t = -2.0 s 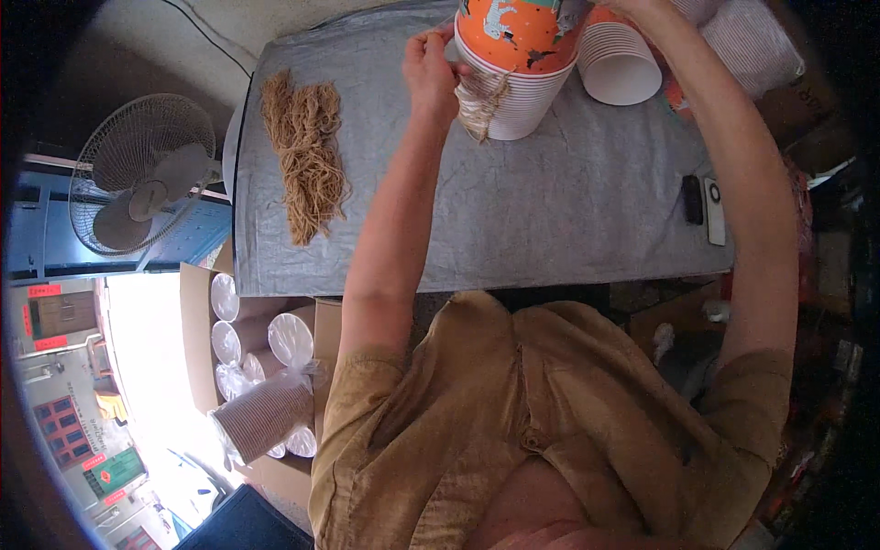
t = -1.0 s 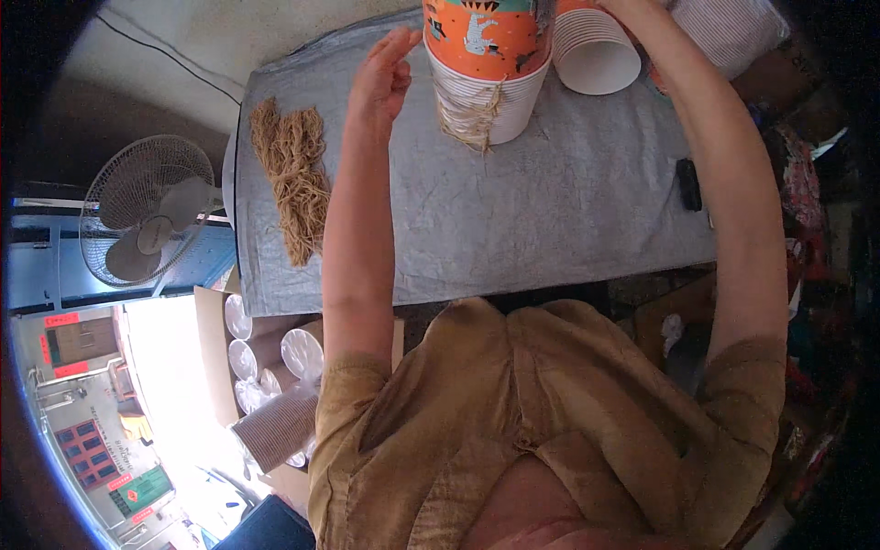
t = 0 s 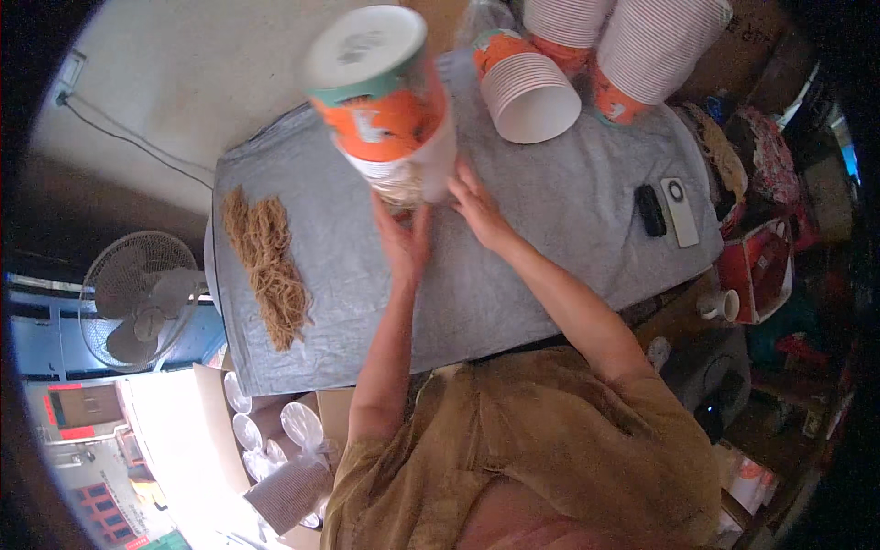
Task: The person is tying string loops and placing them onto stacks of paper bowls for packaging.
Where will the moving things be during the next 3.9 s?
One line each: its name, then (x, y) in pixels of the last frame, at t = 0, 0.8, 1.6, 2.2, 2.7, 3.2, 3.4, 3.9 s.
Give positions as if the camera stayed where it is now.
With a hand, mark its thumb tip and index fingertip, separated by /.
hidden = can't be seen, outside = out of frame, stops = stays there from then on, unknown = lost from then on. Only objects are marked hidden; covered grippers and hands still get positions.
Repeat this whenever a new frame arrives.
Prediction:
stack of orange paper bowls with string handles: (389, 121) (381, 210) stops
orange paper bowl with white inside: (538, 113) (523, 118) (529, 127) (522, 192) (459, 245) (457, 256) (444, 254) (449, 263)
left hand: (427, 206)/(375, 186) (439, 87)/(431, 69) (417, 118)/(396, 93) (463, 192)/(459, 188) (402, 286)/(407, 276) (441, 300)/(439, 286) (426, 294)/(424, 285) (349, 313)/(340, 303)
right hand: (450, 180)/(458, 158) (565, 111)/(572, 112) (567, 122)/(577, 125) (566, 190)/(573, 198) (505, 262)/(503, 288) (536, 270)/(531, 269) (523, 290)/(520, 291) (515, 303)/(514, 303)

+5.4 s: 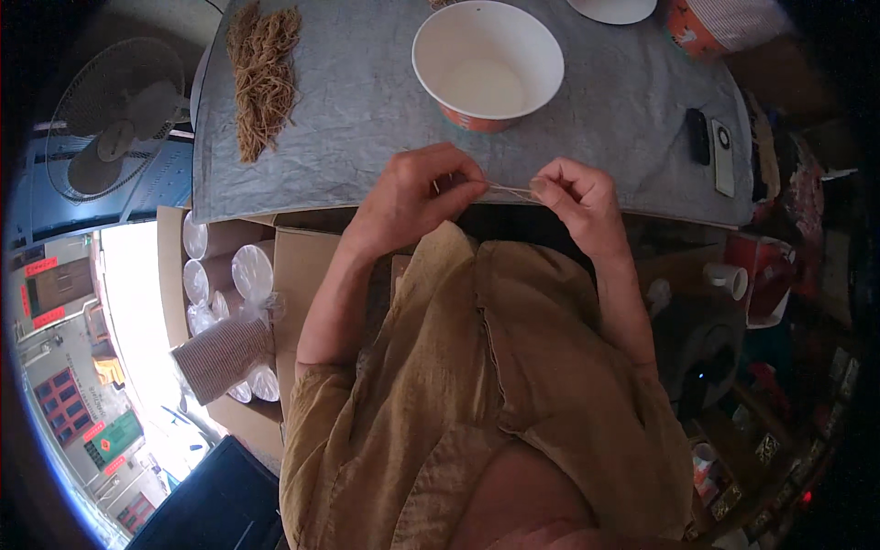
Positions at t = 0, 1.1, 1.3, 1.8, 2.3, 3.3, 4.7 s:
orange paper bowl with white inside: (487, 65) (487, 65) (487, 65) (499, 87) (508, 96) (512, 85) (477, 51)
piece of jute string: (510, 190) (518, 190) (528, 190) (528, 138) (519, 156) (516, 153) (554, 129)
left hand: (478, 189)/(475, 184) (502, 182)/(495, 184) (490, 157)/(480, 158) (482, 166)/(490, 158) (483, 184)/(496, 170) (482, 170)/(507, 159) (537, 121)/(543, 130)
right hand: (535, 183)/(540, 195) (527, 175)/(523, 175) (566, 140)/(557, 138) (535, 131)/(535, 131) (524, 152)/(529, 157) (524, 152)/(535, 155) (565, 142)/(562, 155)

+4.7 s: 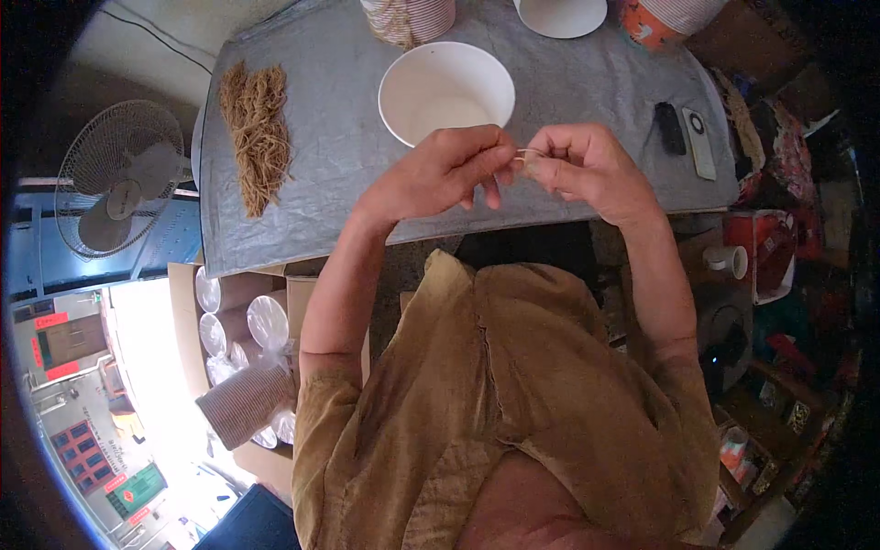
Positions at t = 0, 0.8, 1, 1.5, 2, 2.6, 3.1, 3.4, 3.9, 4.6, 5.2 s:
piece of jute string: (523, 154) (526, 142) (522, 147) (506, 148) (497, 150) (495, 151) (494, 150) (483, 135) (484, 143) (490, 139) (492, 142)
left hand: (506, 150)/(514, 156) (502, 141)/(514, 158) (496, 148)/(507, 151) (487, 153)/(490, 144) (484, 155)/(481, 142) (481, 155)/(479, 141) (474, 148)/(474, 139) (460, 136)/(467, 133) (468, 138)/(476, 138) (478, 142)/(483, 137) (486, 148)/(487, 144)
right hand: (534, 163)/(534, 176) (546, 143)/(544, 142) (539, 131)/(537, 134) (514, 129)/(510, 132) (500, 136)/(498, 143) (500, 135)/(495, 142) (501, 130)/(493, 142) (506, 125)/(498, 121) (494, 154)/(492, 137) (500, 141)/(498, 140) (503, 139)/(502, 145)

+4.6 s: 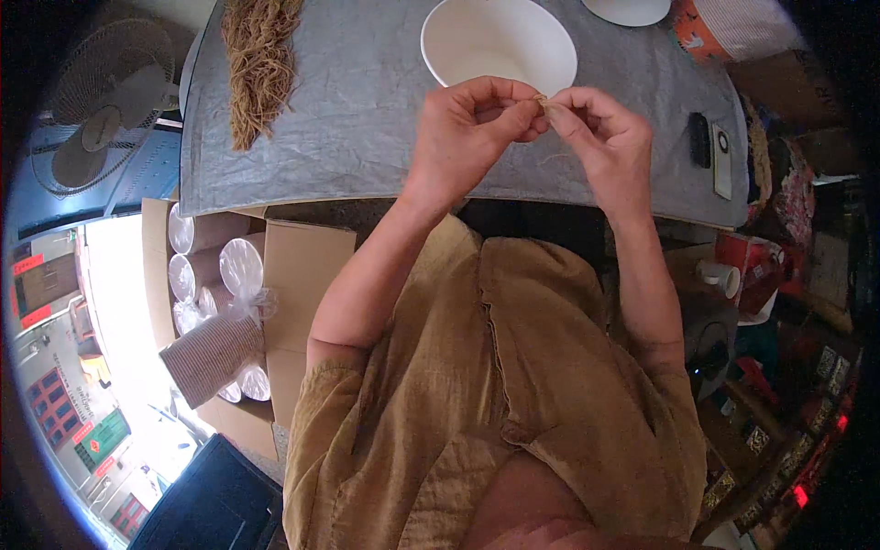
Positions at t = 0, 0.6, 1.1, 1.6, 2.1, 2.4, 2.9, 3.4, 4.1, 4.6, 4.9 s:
piece of jute string: (543, 103) (546, 107) (550, 115) (541, 120) (539, 123) (545, 122) (542, 122) (552, 109) (554, 77) (598, 69) (635, 76)
left hand: (532, 103)/(535, 100) (540, 112)/(539, 108) (541, 119)/(544, 114) (535, 120)/(532, 115) (534, 126)/(530, 121) (531, 121)/(525, 114) (529, 123)/(532, 115) (528, 114)/(537, 95) (532, 76)/(538, 76) (510, 115)/(515, 105) (502, 118)/(498, 98)
right hand: (555, 108)/(551, 107) (561, 107)/(555, 114) (562, 109)/(548, 106) (554, 117)/(547, 115) (547, 125)/(546, 124) (563, 117)/(550, 121) (558, 116)/(545, 117) (577, 92)/(566, 95) (571, 74)/(567, 80) (643, 58)/(624, 50) (679, 83)/(663, 77)

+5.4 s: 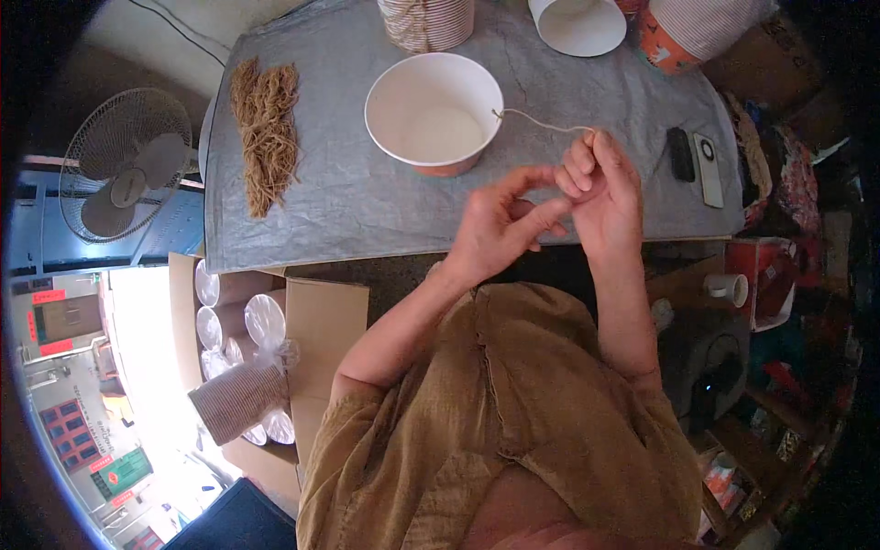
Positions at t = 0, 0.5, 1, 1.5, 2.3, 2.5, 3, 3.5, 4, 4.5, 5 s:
orange paper bowl with white inside: (433, 113) (433, 113) (433, 113) (433, 113) (425, 112) (428, 130) (447, 162) (447, 164) (448, 160) (418, 143) (430, 135)
piece of jute string: (561, 129) (565, 145) (562, 155) (508, 196) (424, 99) (443, 110) (467, 142) (464, 151) (457, 156) (421, 149) (426, 141)
left hand: (553, 199)/(554, 187) (477, 207)/(475, 205) (460, 215)/(457, 212) (486, 227)/(482, 220) (403, 169)/(400, 147) (418, 195)/(414, 187) (432, 236)/(437, 224) (433, 239)/(438, 228) (432, 239)/(440, 226) (433, 209)/(441, 200) (444, 201)/(451, 189)
right hand: (607, 138)/(593, 146) (605, 151)/(595, 156) (593, 164)/(585, 163) (514, 225)/(505, 225) (429, 95)/(436, 98) (449, 146)/(460, 146) (469, 199)/(481, 196) (463, 208)/(474, 202) (461, 214)/(471, 211) (483, 174)/(480, 164) (470, 199)/(464, 199)

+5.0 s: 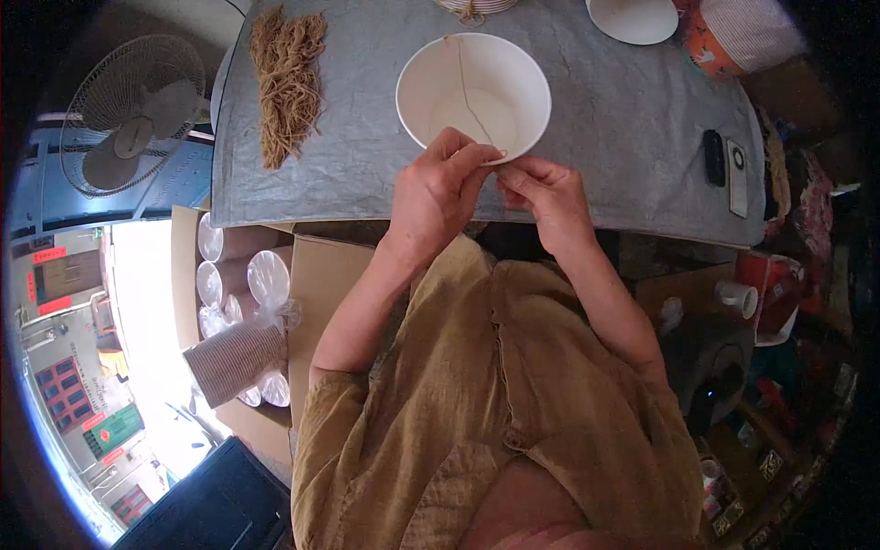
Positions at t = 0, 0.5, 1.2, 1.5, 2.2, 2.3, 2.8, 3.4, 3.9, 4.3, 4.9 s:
orange paper bowl with white inside: (473, 96) (478, 96) (499, 94) stops
piece of jute string: (467, 102) (474, 100) (511, 133) (507, 158) (535, 128) (536, 111) (546, 94) (545, 85) (541, 95) hidden hidden
left hand: (481, 167)/(491, 156) (487, 168)/(496, 157) (505, 157)/(502, 159) (498, 131)/(501, 133) (521, 130)/(539, 148) (522, 120)/(541, 137) (526, 103)/(537, 110) (531, 106)/(533, 105) (532, 109)/(526, 103) (526, 111)/(519, 103) (526, 115)/(530, 109)
right hand: (507, 169)/(499, 168) (512, 168)/(502, 168) (554, 147)/(558, 141) (539, 168)/(540, 155) (548, 124)/(556, 128) (556, 112)/(560, 116) (565, 87)/(565, 91) (555, 73)/(550, 79) (546, 89)/(541, 98) (548, 88)/(543, 98) (547, 128)/(550, 113)

